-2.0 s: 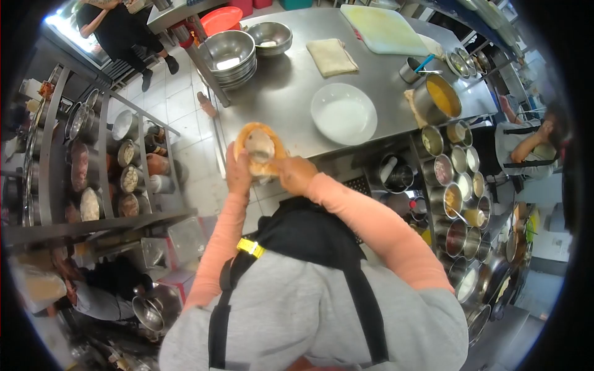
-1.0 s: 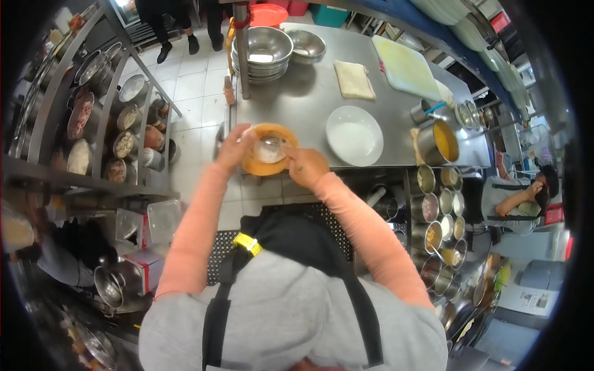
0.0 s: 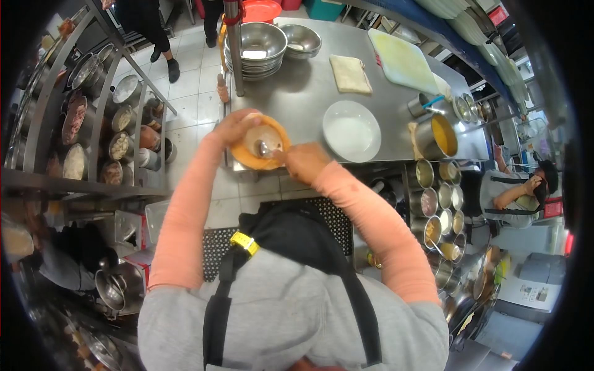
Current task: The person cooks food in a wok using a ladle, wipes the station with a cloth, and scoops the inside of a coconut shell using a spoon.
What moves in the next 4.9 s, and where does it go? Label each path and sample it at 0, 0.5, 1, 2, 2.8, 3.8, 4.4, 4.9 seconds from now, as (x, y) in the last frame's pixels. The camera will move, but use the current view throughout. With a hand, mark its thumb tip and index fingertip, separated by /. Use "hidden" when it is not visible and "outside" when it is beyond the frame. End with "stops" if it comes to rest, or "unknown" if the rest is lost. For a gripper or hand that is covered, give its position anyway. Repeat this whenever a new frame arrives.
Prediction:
opened coconut shell: (261, 143) (260, 145) (268, 143) (279, 144) (326, 155) (422, 186) (416, 182) (415, 181)
metal spoon: (273, 152) (277, 153) (286, 146) (297, 146) (430, 205) (467, 240) (459, 223) (467, 228)
left hand: (258, 119)/(260, 116) (260, 125)/(264, 118) (256, 124)/(251, 117) (268, 145)/(272, 150) (311, 155)/(319, 151) (426, 181)/(417, 178) (419, 178)/(410, 175) (417, 176)/(411, 174)
right hand: (289, 166)/(277, 156) (297, 162)/(289, 156) (299, 162)/(290, 149) (301, 173)/(300, 167) (423, 214)/(424, 213) (469, 247)/(466, 245) (460, 227)/(459, 226) (467, 231)/(466, 231)

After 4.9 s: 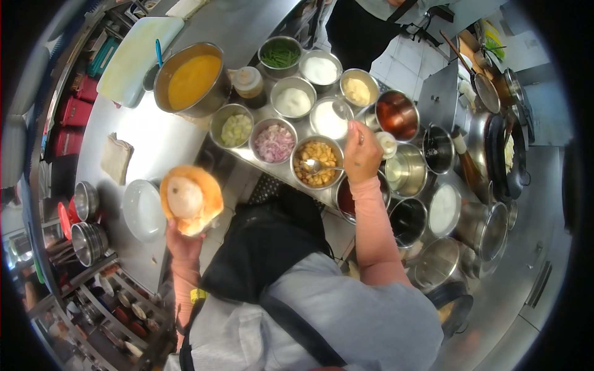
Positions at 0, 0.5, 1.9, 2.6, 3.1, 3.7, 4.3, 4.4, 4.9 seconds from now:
opened coconut shell: (191, 199) (193, 200) (197, 203) (226, 180) (208, 198) (174, 217) (170, 227) (171, 230) (179, 235)
metal spoon: (348, 120) (343, 122) (344, 126) (359, 162) (204, 231) (162, 258) (154, 257) (143, 261) (174, 262)
left hand: (170, 218)/(182, 200) (172, 219)/(184, 201) (175, 223)/(187, 204) (201, 198)/(216, 181) (188, 215)/(202, 192) (161, 232)/(172, 212) (162, 243)/(169, 219) (162, 245)/(170, 221) (164, 247)/(176, 226)
right hand: (353, 126)/(352, 123) (343, 132)/(345, 125) (349, 132)/(349, 127) (380, 160)/(373, 154) (220, 249)/(217, 243) (172, 271)/(170, 267) (156, 261)/(158, 258) (148, 270)/(149, 266) (184, 277)/(187, 268)

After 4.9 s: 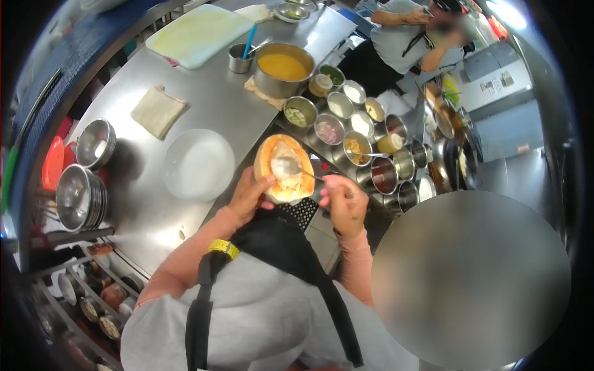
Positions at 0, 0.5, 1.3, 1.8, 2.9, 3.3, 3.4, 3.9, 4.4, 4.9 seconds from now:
opened coconut shell: (284, 169) (290, 171) (288, 173) (287, 168) (280, 169) (278, 167) (276, 168) (278, 169) (272, 166) (275, 172)
metal spoon: (309, 174) (309, 185) (314, 187) (311, 184) (299, 185) (293, 176) (288, 193) (299, 187) (293, 189) (303, 177)
left hand: (271, 176)/(266, 169) (270, 176)/(278, 168) (273, 177)/(277, 168) (273, 174)/(271, 164) (265, 181)/(264, 168) (261, 177)/(260, 165) (258, 177)/(259, 164) (262, 179)/(259, 165) (257, 178)/(252, 161) (257, 183)/(254, 166)
right hand: (330, 181)/(324, 179) (318, 201)/(317, 193) (322, 202)/(322, 196) (333, 186)/(324, 184) (312, 203)/(311, 195) (306, 207)/(304, 199) (302, 213)/(299, 205) (310, 204)/(311, 196) (307, 209)/(307, 200) (314, 203)/(314, 195)

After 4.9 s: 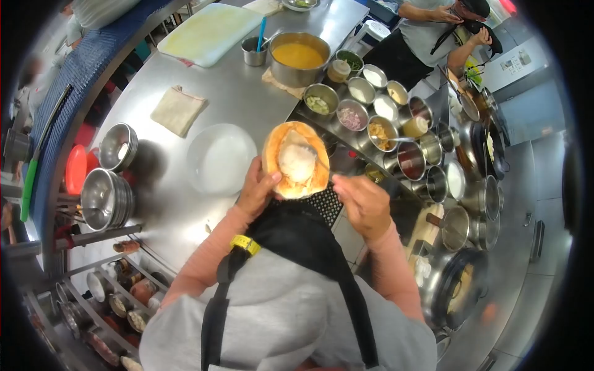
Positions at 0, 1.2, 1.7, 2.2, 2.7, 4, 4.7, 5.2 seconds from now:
metal spoon: (323, 164) (313, 175) (312, 184) (320, 170) (314, 176) (328, 164) (327, 180) (333, 180)
right hand: (335, 191)/(335, 182) (328, 197)/(329, 187) (327, 206)/(328, 195) (336, 184)/(334, 179) (327, 203)/(328, 192) (340, 188)/(343, 179) (350, 182)/(336, 182) (368, 174)/(351, 180)

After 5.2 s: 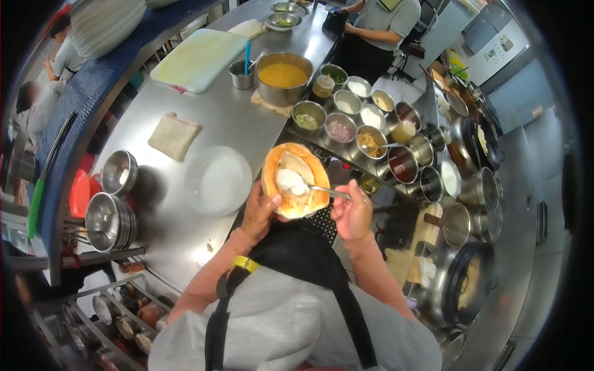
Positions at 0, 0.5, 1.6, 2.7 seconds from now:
opened coconut shell: (295, 181) (301, 199) (299, 180) (293, 160)
metal spoon: (323, 190) (355, 184) (362, 187) (319, 185)
left hand: (277, 195)/(276, 179) (262, 211)/(281, 182) (258, 196)/(275, 170) (290, 182)/(269, 159)
right hand: (356, 181)/(340, 189) (400, 151)/(384, 169) (449, 165)/(418, 173) (349, 189)/(338, 193)

